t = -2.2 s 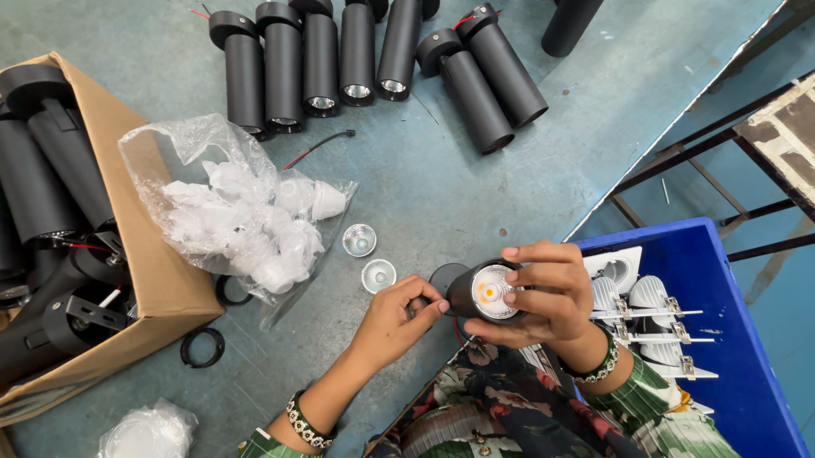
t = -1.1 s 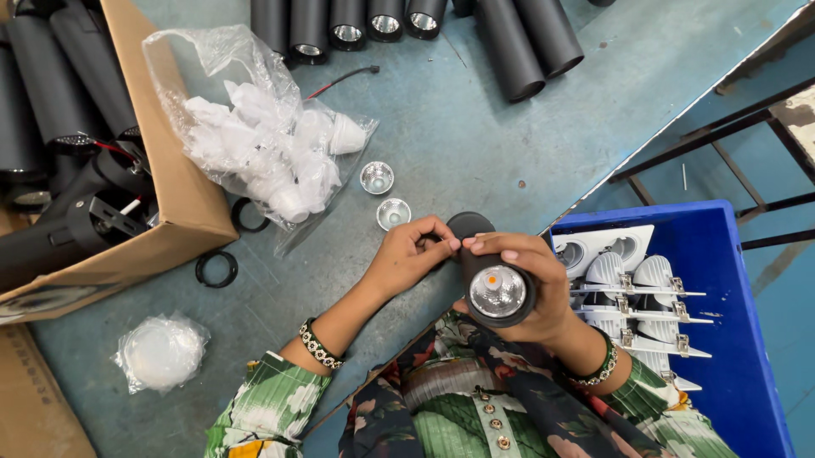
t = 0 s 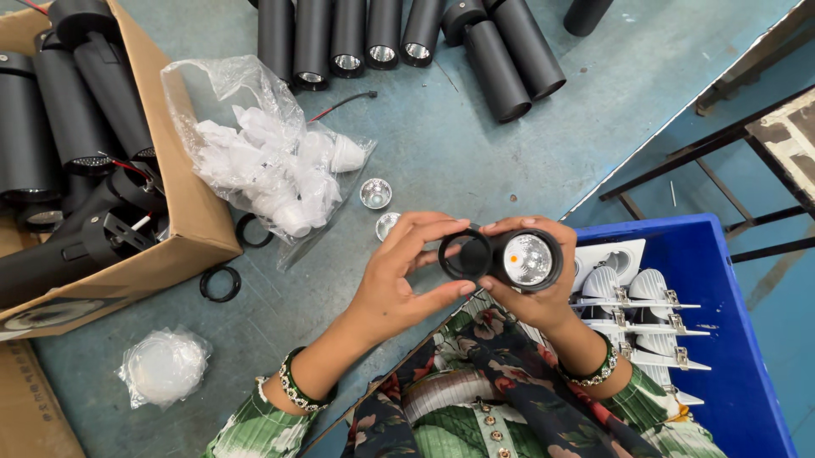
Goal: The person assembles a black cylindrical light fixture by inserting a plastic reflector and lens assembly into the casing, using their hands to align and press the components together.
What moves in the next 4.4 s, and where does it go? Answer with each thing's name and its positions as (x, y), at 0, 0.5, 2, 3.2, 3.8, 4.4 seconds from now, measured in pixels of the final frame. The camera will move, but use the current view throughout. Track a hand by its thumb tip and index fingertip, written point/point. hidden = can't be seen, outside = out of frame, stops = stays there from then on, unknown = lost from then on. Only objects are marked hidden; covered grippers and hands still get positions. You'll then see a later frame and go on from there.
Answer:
black cylindrical light fixture: (512, 258) (513, 248) (485, 268) (483, 278) (477, 282) (478, 284)
black plastic retaining ring: (465, 254) (470, 256) (493, 276) (490, 286) (483, 291) (482, 297)
left hand: (470, 293)/(466, 227) (462, 279)/(474, 228) (479, 322)/(490, 251) (500, 326)/(490, 249) (499, 329)/(482, 252) (496, 337)/(481, 256)
right hand: (481, 278)/(528, 227) (487, 269)/(527, 211) (472, 298)/(499, 233) (474, 301)/(490, 245) (468, 308)/(487, 247) (465, 314)/(487, 251)

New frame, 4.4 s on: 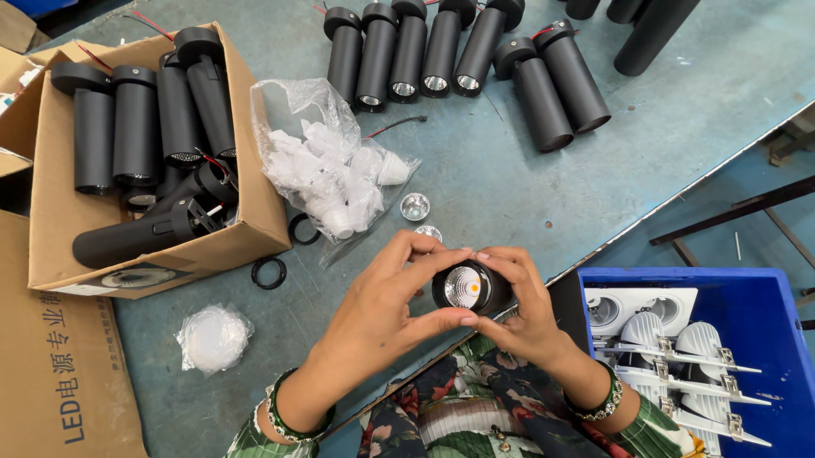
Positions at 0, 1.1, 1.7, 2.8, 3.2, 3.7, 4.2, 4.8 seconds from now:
black cylindrical light fixture: (475, 288) (481, 294) (476, 293) (471, 287) (470, 288) (493, 283) (520, 279) (521, 271)
black plastic retaining ring: (462, 286) (470, 293) (466, 294) (457, 284) (459, 285) (488, 278) (518, 275) (524, 266)
left hand: (470, 324)/(465, 250) (482, 329)/(476, 259) (481, 330)/(468, 260) (470, 319)/(455, 252) (470, 320)/(457, 252) (498, 311)/(481, 249) (528, 306)/(514, 244) (554, 298)/(519, 227)
right hand: (461, 315)/(484, 256) (464, 320)/(486, 261) (460, 321)/(481, 263) (455, 318)/(473, 256) (457, 321)/(474, 257) (471, 298)/(512, 255) (490, 295)/(529, 265) (479, 275)/(532, 219)

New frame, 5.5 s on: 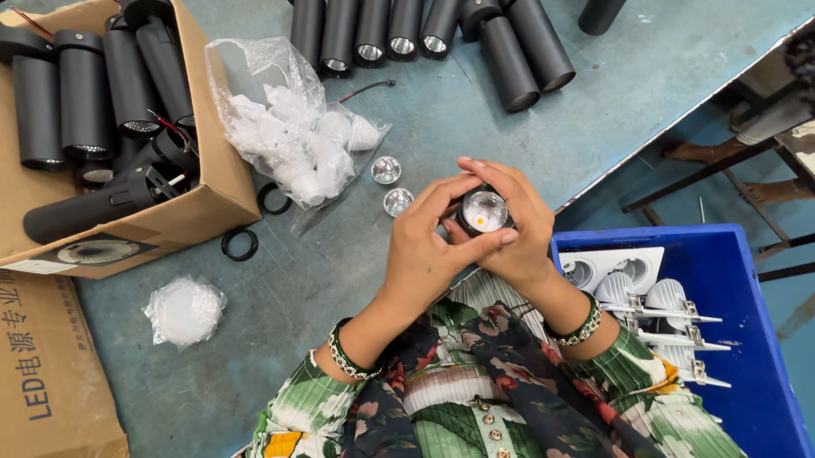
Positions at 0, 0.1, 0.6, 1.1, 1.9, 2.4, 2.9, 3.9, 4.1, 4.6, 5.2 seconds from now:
black cylindrical light fixture: (481, 216) (478, 215) (461, 216) (461, 212) (469, 223) (467, 223) (467, 228) (462, 213) (463, 214) (462, 214) (444, 231)
black plastic retaining ring: (484, 211) (479, 210) (465, 189) (465, 191) (473, 204) (474, 206) (469, 214) (465, 198) (465, 201) (466, 205) (448, 211)
left hand: (509, 236)/(479, 178) (506, 236)/(472, 177) (471, 219)/(460, 155) (449, 193)/(459, 163) (460, 176)/(448, 159) (465, 179)/(461, 169) (462, 188)/(455, 169) (481, 226)/(456, 166) (481, 231)/(458, 169) (480, 242)/(467, 176) (424, 225)/(459, 184)
right hand: (443, 217)/(474, 162) (443, 217)/(471, 161) (451, 218)/(473, 149) (443, 214)/(469, 152) (449, 235)/(468, 172) (452, 235)/(471, 176) (446, 246)/(470, 180) (450, 230)/(485, 155) (449, 230)/(486, 155) (451, 234)/(474, 195) (430, 249)/(461, 214)

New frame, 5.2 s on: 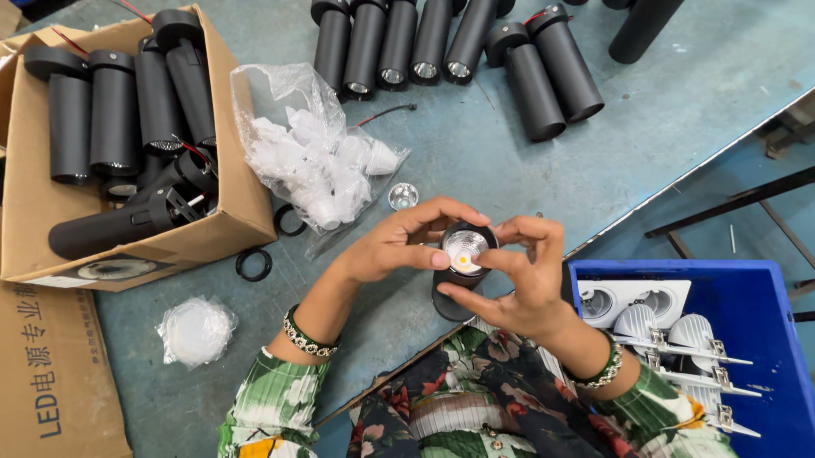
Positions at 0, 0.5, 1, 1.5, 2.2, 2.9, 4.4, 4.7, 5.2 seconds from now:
left hand: (443, 263)/(479, 221) (444, 266)/(474, 213) (447, 230)/(441, 219) (456, 223)/(447, 216) (455, 226)/(444, 222) (456, 223)/(444, 216) (471, 283)/(447, 223) (472, 286)/(446, 224) (458, 292)/(453, 202)
right hand: (447, 283)/(480, 252) (453, 282)/(474, 233) (447, 285)/(489, 222) (452, 285)/(478, 229) (452, 284)/(478, 225) (452, 284)/(480, 224) (457, 284)/(507, 233) (452, 286)/(490, 247) (475, 285)/(488, 226)

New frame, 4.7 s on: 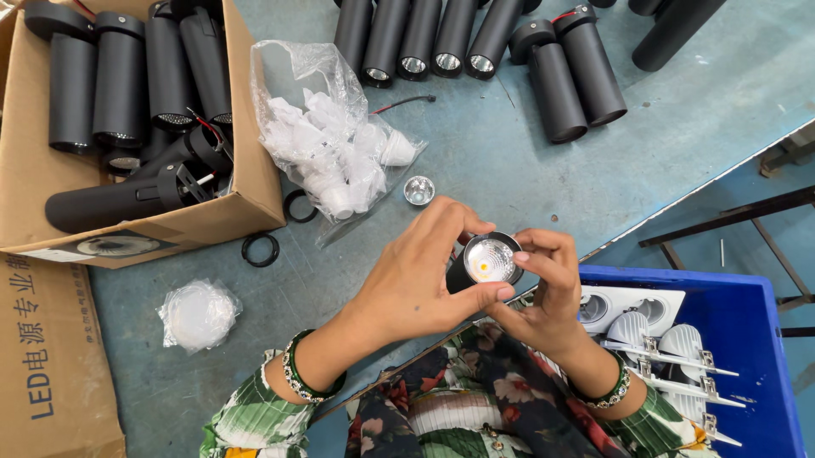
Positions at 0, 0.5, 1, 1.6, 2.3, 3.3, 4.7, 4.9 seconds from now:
black cylindrical light fixture: (483, 267) (491, 264) (496, 250) (490, 250) (493, 253) (491, 252) (489, 243) (489, 243)
black plastic retaining ring: (493, 260) (497, 254) (511, 244) (506, 240) (508, 247) (508, 243) (507, 223) (508, 223)
left hand: (507, 296)/(481, 229) (492, 301)/(491, 208) (514, 284)/(482, 219) (504, 212)/(501, 208) (506, 217)/(495, 219) (508, 211)/(498, 213) (501, 190)/(488, 180) (500, 192)/(485, 183)
right hand: (475, 292)/(523, 256) (499, 292)/(521, 234) (516, 274)/(529, 241) (502, 276)/(519, 236) (476, 282)/(503, 245) (477, 275)/(503, 246) (473, 258)/(497, 222) (475, 258)/(496, 222)

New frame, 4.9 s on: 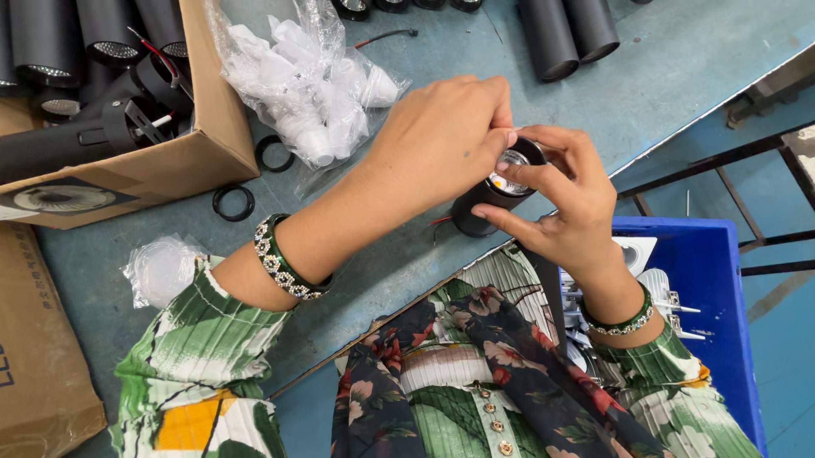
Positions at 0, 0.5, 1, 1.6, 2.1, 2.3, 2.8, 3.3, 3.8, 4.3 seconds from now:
black cylindrical light fixture: (494, 191) (496, 191) (495, 176) (500, 167) (502, 176) (501, 177) (499, 180) stops
black plastic retaining ring: (516, 168) (519, 173) (514, 141) (517, 124) (514, 134) (513, 137) (510, 144) (510, 145) (507, 145) (499, 154)
left hand: (508, 133)/(491, 123) (515, 140)/(499, 137) (502, 108)/(490, 107) (509, 97)/(493, 100) (508, 103)/(490, 108) (506, 107)/(488, 112) (503, 114)/(482, 119) (506, 116)/(489, 99) (516, 178)/(503, 116) (507, 187)/(489, 128)
right hand: (476, 209)/(503, 167) (479, 214)/(510, 175) (480, 187)/(509, 141) (490, 179)/(535, 118) (486, 186)/(537, 120) (486, 187)/(538, 122) (484, 193)/(534, 128) (485, 194)/(534, 122) (481, 191)/(534, 118) (476, 198)/(522, 123)

